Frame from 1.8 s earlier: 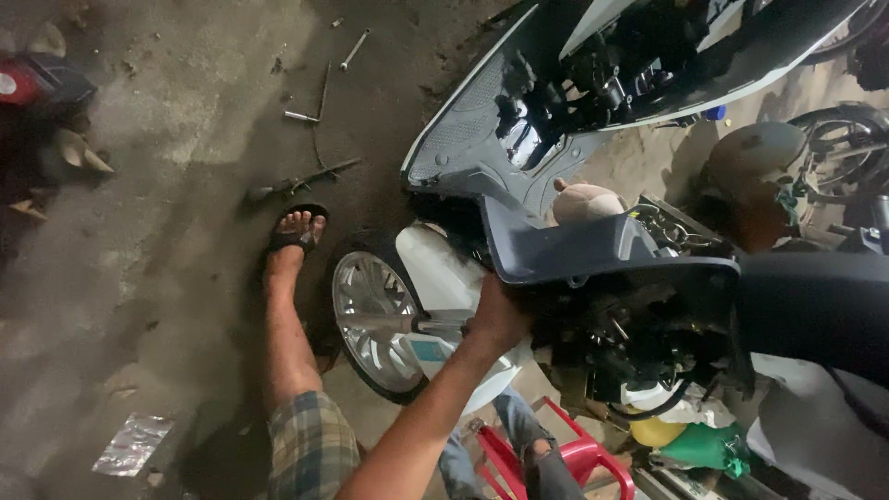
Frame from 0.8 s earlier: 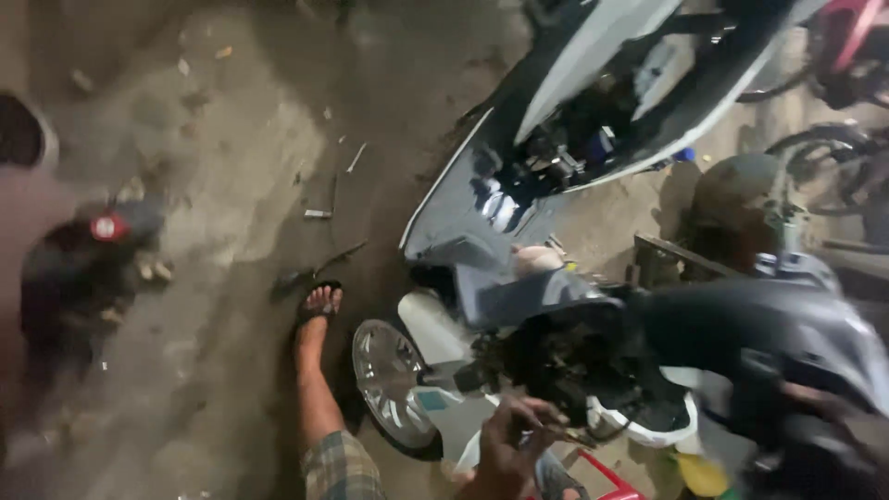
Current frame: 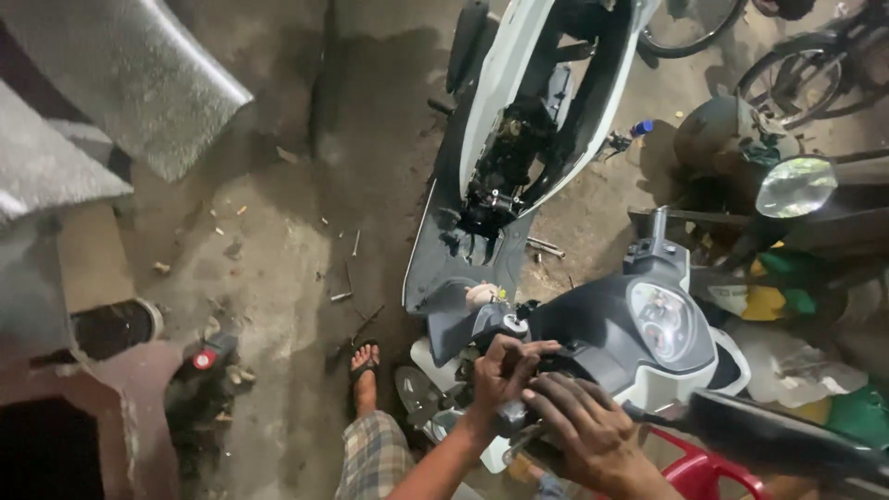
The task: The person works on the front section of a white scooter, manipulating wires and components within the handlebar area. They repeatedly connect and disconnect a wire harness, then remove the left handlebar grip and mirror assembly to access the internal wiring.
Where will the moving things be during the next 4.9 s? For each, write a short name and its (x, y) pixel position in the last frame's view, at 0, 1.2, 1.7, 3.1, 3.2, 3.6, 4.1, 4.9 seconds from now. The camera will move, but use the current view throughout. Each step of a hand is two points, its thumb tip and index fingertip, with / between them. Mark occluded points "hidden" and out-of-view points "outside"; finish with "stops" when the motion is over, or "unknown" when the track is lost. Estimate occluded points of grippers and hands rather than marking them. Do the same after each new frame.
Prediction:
left hand: (534, 353)/(524, 352) (533, 352)/(531, 350) (431, 386)/(427, 393) (403, 387)/(401, 384) (413, 398)/(410, 394) outside/(491, 490) (527, 485)/(511, 458) (466, 369)/(456, 356)
right hand: (525, 440)/(531, 385) (568, 449)/(554, 394) (577, 481)/(570, 390) (564, 447)/(567, 381) (563, 455)/(568, 391) outside/(537, 492) (547, 473)/(539, 466) (514, 389)/(516, 391)

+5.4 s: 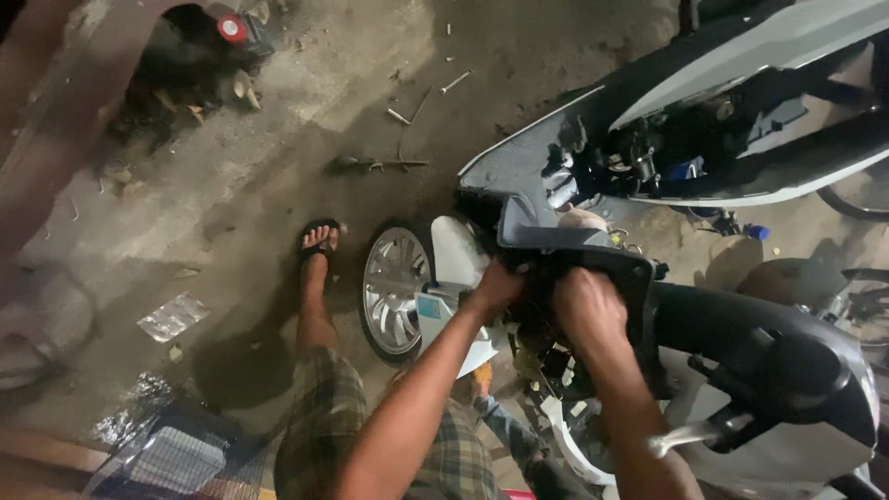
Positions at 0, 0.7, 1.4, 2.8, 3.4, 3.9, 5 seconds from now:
left hand: (530, 272)/(535, 253) (544, 278)/(540, 265) (542, 280)/(545, 269) (522, 283)/(519, 265) (530, 283)/(522, 271) stops
right hand: (562, 283)/(571, 293) (556, 287)/(566, 295) (544, 298)/(572, 302) (545, 289)/(563, 291) (555, 303)/(567, 305) stops

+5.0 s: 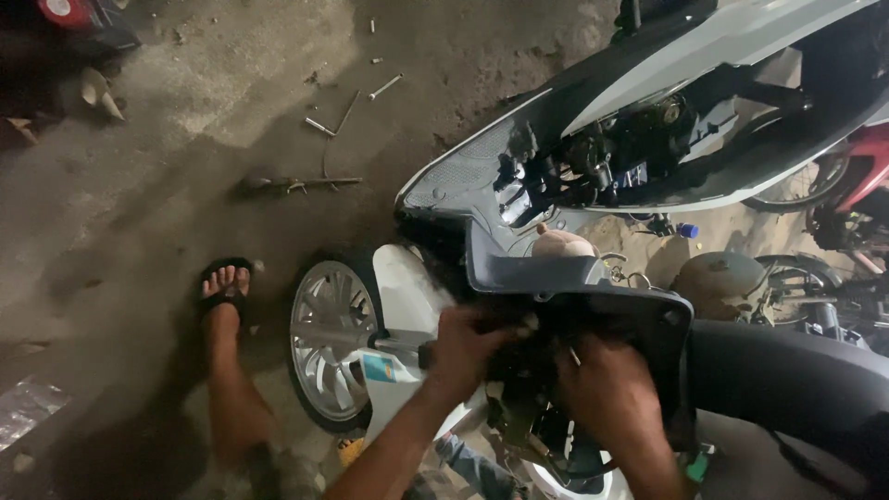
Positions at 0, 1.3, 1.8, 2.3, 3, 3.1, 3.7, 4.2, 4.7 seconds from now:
left hand: (518, 335)/(515, 319) (517, 333)/(519, 316) (525, 350)/(528, 314) (532, 335)/(530, 316) (507, 338)/(508, 309) (511, 335)/(510, 301) (498, 362)/(516, 313) (507, 319)/(508, 311) (509, 326)/(511, 303)
right hand: (559, 353)/(569, 351) (555, 361)/(568, 365) (555, 367)/(565, 366) (556, 359)/(572, 363) (584, 350)/(585, 341) (613, 357)/(613, 349) (474, 472)/(472, 450) (544, 431)/(553, 408) (548, 329)/(559, 352)

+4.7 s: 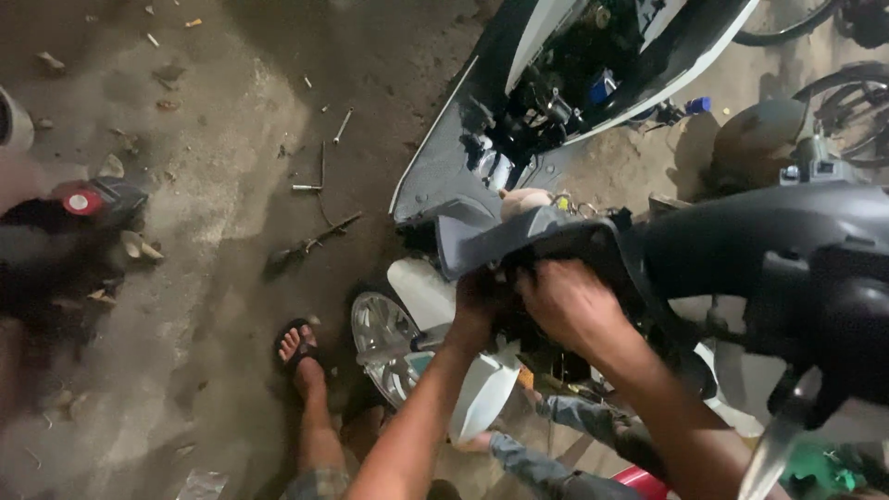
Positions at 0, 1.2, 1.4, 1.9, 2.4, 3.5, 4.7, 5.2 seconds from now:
wire harness with white plug: hidden (486, 268) (472, 282) hidden hidden hidden hidden hidden
left hand: (509, 287)/(503, 267) (492, 282)/(482, 276) (481, 296)/(468, 281) (469, 303)/(471, 296) (493, 283)/(491, 263) (513, 288)/(514, 268) (505, 276)/(520, 255) (520, 256)/(520, 242)
right hand: (521, 281)/(545, 294) (534, 276)/(543, 274) (538, 285)/(552, 285) (529, 285)/(537, 288) (520, 286)/(543, 277) (535, 308)/(546, 283) (598, 310)/(601, 312) (586, 305)/(595, 314)

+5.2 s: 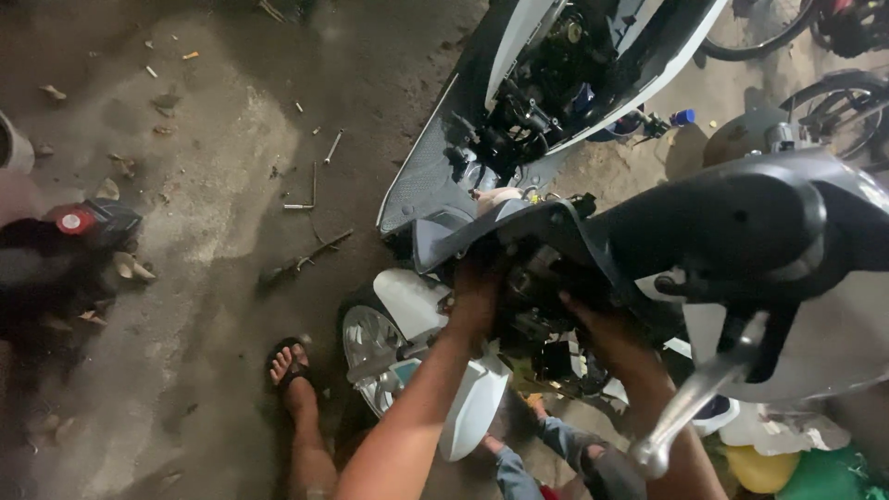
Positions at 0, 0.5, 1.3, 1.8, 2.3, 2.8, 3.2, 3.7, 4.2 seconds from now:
wire harness with white plug: hidden hidden hidden (499, 256) hidden hidden hidden (465, 281) (476, 290)
white wire socket connector: (543, 258) (542, 258) (548, 255) (550, 264) (517, 262) (519, 269) (515, 270) stops
left hand: (502, 259)/(501, 245) (498, 271)/(499, 248) (484, 291)/(490, 264) (490, 291)/(495, 266) (488, 299)/(504, 277) (489, 295)/(505, 274) (480, 284)/(490, 265) (464, 298)/(462, 282) (481, 300)/(479, 280)
right hand: (568, 304)/(580, 313) (568, 316)/(572, 293) (580, 294)/(578, 313) (596, 293)/(591, 310) (560, 299)/(574, 285) (557, 305)/(538, 284) (557, 301)/(533, 268) (539, 282)/(537, 265) (525, 282)/(525, 263)

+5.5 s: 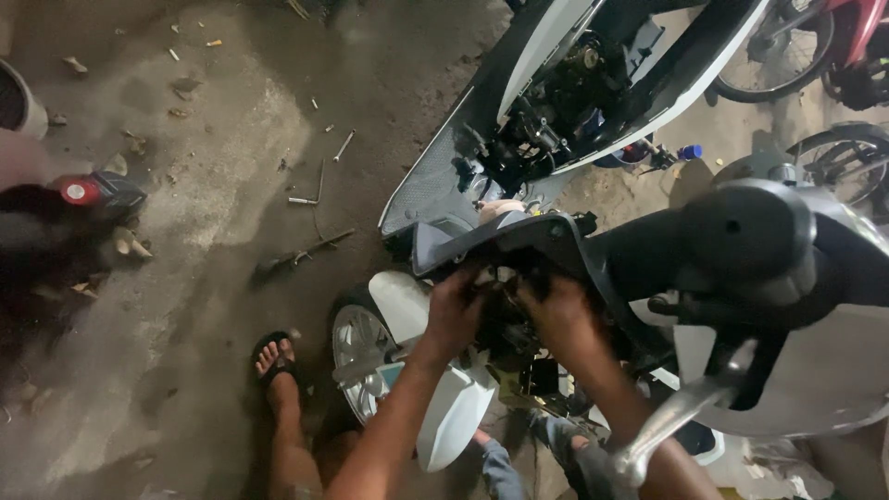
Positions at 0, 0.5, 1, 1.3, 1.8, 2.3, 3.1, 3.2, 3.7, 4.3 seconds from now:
wire harness with white plug: (485, 276) (473, 279) (470, 293) (468, 302) (490, 283) (497, 275) stops
left hand: (483, 294)/(486, 264) (494, 298)/(503, 273) (475, 305)/(477, 272) (474, 310)/(472, 279) (485, 298)/(478, 271) (484, 291)/(484, 258) (483, 288)/(486, 252) (480, 286)/(480, 256) (477, 288)/(474, 280) (481, 289)/(496, 259)
right hand: (546, 311)/(525, 286) (539, 310)/(522, 288) (537, 308)/(521, 288) (546, 311)/(527, 286) (537, 309)/(521, 289) (527, 307)/(521, 289) (525, 312)/(522, 295) (517, 301)/(525, 295) (509, 301)/(523, 292) (514, 293)/(523, 289)

